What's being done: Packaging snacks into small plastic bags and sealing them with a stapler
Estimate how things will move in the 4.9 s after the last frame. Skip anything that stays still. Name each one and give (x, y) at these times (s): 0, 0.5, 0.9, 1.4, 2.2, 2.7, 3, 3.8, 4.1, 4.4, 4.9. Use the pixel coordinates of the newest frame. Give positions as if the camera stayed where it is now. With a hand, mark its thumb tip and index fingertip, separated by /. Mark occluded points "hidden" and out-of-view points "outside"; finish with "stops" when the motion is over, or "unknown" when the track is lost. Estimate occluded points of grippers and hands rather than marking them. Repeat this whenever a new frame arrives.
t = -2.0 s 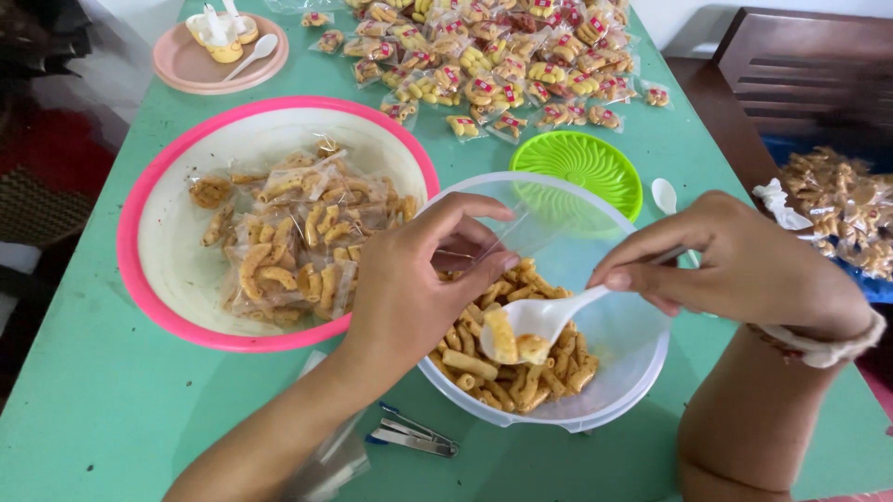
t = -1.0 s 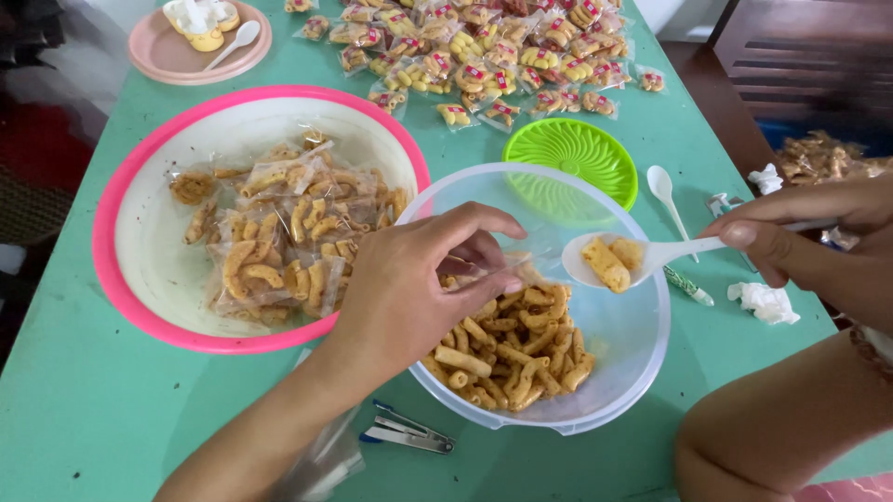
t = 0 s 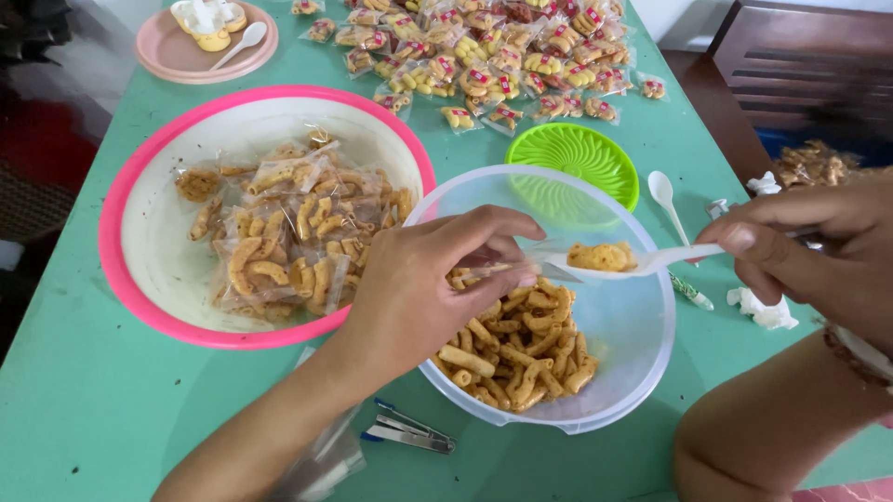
white plastic scooping spoon: (647, 261) (653, 237) (722, 160) (555, 274) (540, 357) (539, 335) (540, 308) (667, 223) (639, 213) (633, 191) (701, 136)
small clear plastic snack bag: (547, 259) (546, 245) (528, 237) (520, 231) (516, 223) (518, 223) (518, 221) (532, 250) (535, 251) (537, 239) (534, 221)
left hand: (536, 271)/(533, 238) (532, 269)/(529, 229) (524, 263)/(518, 214) (524, 256)/(512, 204) (516, 251)/(505, 206) (521, 252)/(507, 202) (518, 249)/(507, 202) (530, 270)/(525, 229) (528, 270)/(529, 228) (530, 269)/(526, 219) (524, 258)/(522, 203)
right hand: (721, 229)/(688, 248) (730, 189)/(693, 226) (814, 148)/(840, 251) (595, 267)/(597, 273) (582, 332)/(547, 355) (593, 300)/(564, 311) (611, 268)/(581, 285) (772, 195)/(722, 215) (735, 195)/(706, 211) (726, 190)/(701, 183) (820, 146)/(783, 141)

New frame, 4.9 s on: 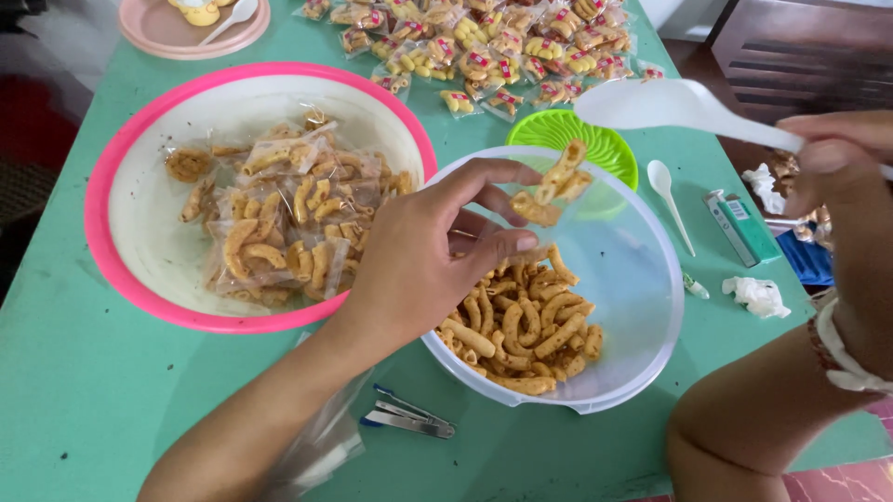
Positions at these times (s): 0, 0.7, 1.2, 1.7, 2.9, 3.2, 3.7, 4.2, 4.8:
white plastic scooping spoon: (712, 117) (624, 186) (574, 270) (540, 297) stops
small clear plastic snack bag: (544, 199) (541, 214) (529, 201) (525, 211) (527, 256) (532, 256) (534, 237) (539, 230) (531, 221)
left hand: (534, 237)/(532, 182) (540, 237)/(532, 183) (528, 219)/(520, 188) (529, 227)/(540, 204) (529, 219)/(534, 223) (523, 207)/(537, 198) (541, 227)/(539, 195) (538, 222)/(547, 198) (518, 208)/(533, 184)
right hand: (830, 129)/(792, 125) (788, 200)/(725, 192) (631, 261)/(632, 256) (535, 220)/(535, 197) (537, 232)/(546, 225) (542, 221)/(545, 212) (543, 222)/(546, 216) (550, 217)/(554, 200) (544, 224)/(546, 201)

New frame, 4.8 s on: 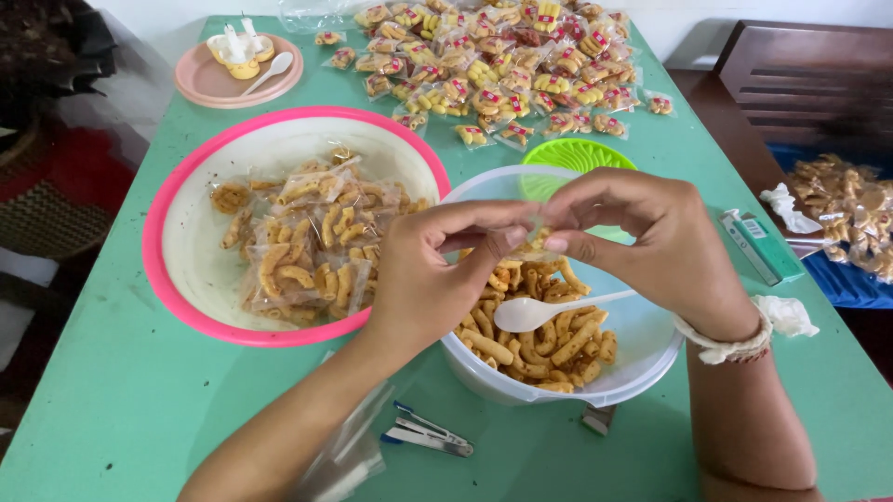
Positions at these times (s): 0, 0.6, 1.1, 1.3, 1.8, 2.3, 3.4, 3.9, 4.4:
left hand: (521, 228)/(535, 207) (527, 227)/(538, 196) (518, 216)/(527, 193) (509, 211)/(529, 191) (503, 204)/(521, 185) (507, 209)/(528, 187) (511, 212)/(526, 204) (522, 227)/(529, 217) (528, 232)/(535, 227)
right hand: (547, 243)/(548, 221) (561, 222)/(556, 205) (571, 208)/(559, 202) (569, 207)/(559, 192) (561, 230)/(565, 194) (568, 207)/(578, 180) (555, 229)/(549, 210) (550, 228)/(542, 215) (544, 238)/(546, 234)

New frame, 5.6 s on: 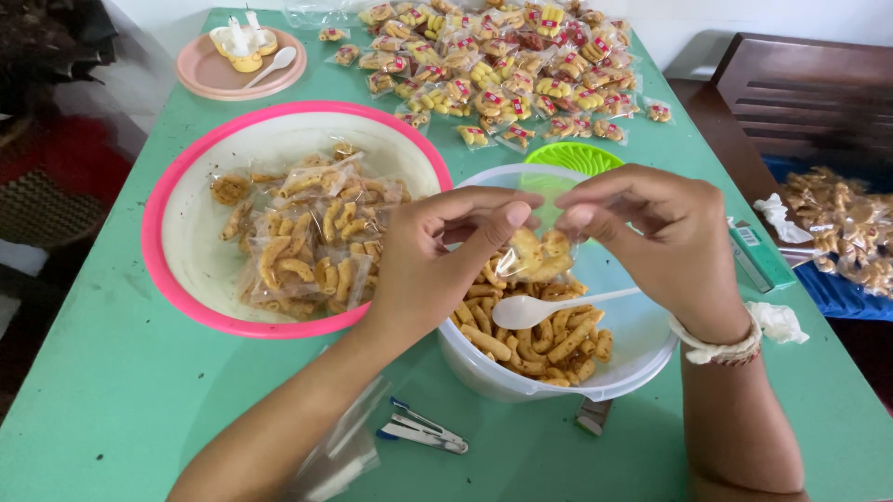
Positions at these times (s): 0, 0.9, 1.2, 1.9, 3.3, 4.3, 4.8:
small clear plastic snack bag: (536, 250) (543, 260) (540, 257) (552, 252) (549, 263) (527, 257) (527, 256)
left hand: (522, 212)/(541, 201) (506, 210)/(534, 201) (507, 214)/(533, 201) (503, 214)/(532, 208) (516, 227)/(542, 208) (498, 213)/(529, 194) (501, 209)/(528, 203)
right hand: (568, 213)/(565, 203) (577, 206)/(567, 182) (570, 211)/(567, 179) (573, 198)/(562, 190) (567, 214)/(559, 194) (557, 216)/(549, 197) (565, 215)/(550, 205)

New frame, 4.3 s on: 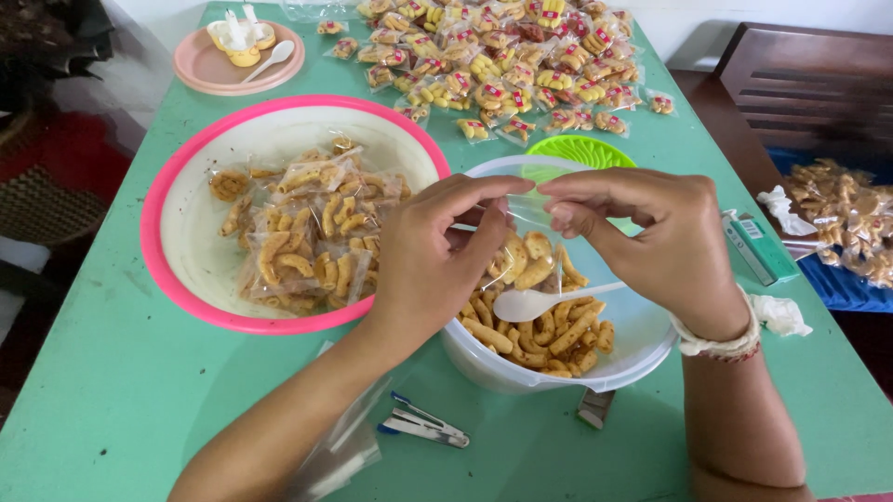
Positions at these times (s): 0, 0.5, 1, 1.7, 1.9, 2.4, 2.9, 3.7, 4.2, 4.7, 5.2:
small clear plastic snack bag: (526, 250) (526, 249) (526, 250) (530, 242) (528, 239) (531, 250) (523, 245) (478, 236) (507, 241) stops
blue and silver stapler: (424, 423) (424, 423) (424, 423) (424, 423) (424, 423) (424, 423) (424, 423) (424, 423) (395, 428) (425, 484) (663, 243)
left hand: (496, 205)/(528, 186) (499, 201)/(526, 195) (497, 204)/(523, 208) (525, 218)/(539, 194) (523, 213)/(534, 190) (545, 245)/(533, 181) (573, 275)/(558, 241) (520, 241)/(505, 216) (540, 249)/(539, 225) (537, 250)/(535, 228) (540, 256)/(538, 221)
right hand: (556, 208)/(548, 188) (565, 207)/(550, 197) (547, 228)/(545, 211) (556, 222)/(560, 194) (556, 219)/(555, 191) (572, 243)/(575, 244) (583, 254)/(619, 241) (496, 412)/(537, 385) (401, 424)/(391, 392) (440, 482)/(399, 455) (693, 290)/(651, 184)

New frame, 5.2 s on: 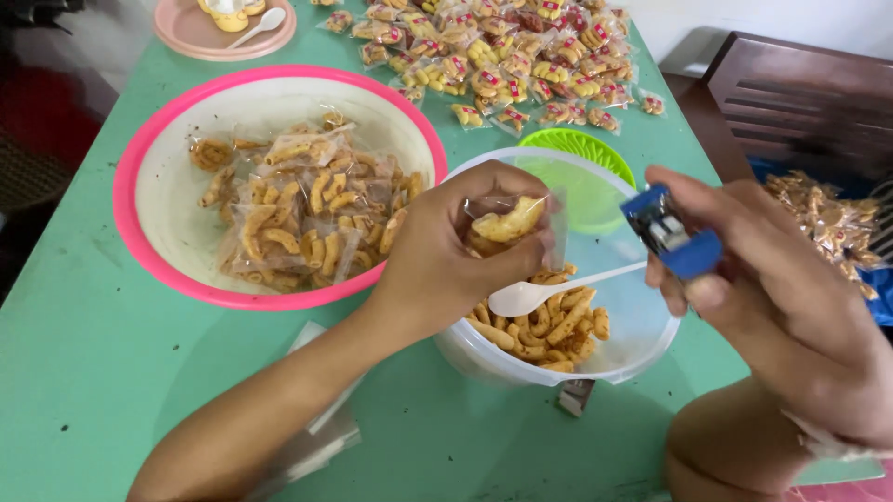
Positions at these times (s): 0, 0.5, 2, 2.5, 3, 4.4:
small clear plastic snack bag: (515, 226) (511, 223) (509, 231) (509, 231) (516, 236) (524, 195)
blue and silver stapler: (670, 234) (617, 221) (603, 222) (601, 222) (601, 222) (623, 187)
left hand: (546, 242)/(546, 206) (549, 240)/(543, 203) (541, 255)/(521, 173) (539, 256)/(521, 176) (577, 271)/(555, 194) (551, 230)/(532, 172)
right hand: (700, 281)/(663, 175) (613, 242)/(591, 190) (599, 232)/(586, 199) (596, 233)/(579, 200) (599, 234)/(586, 201) (621, 192)/(616, 163)

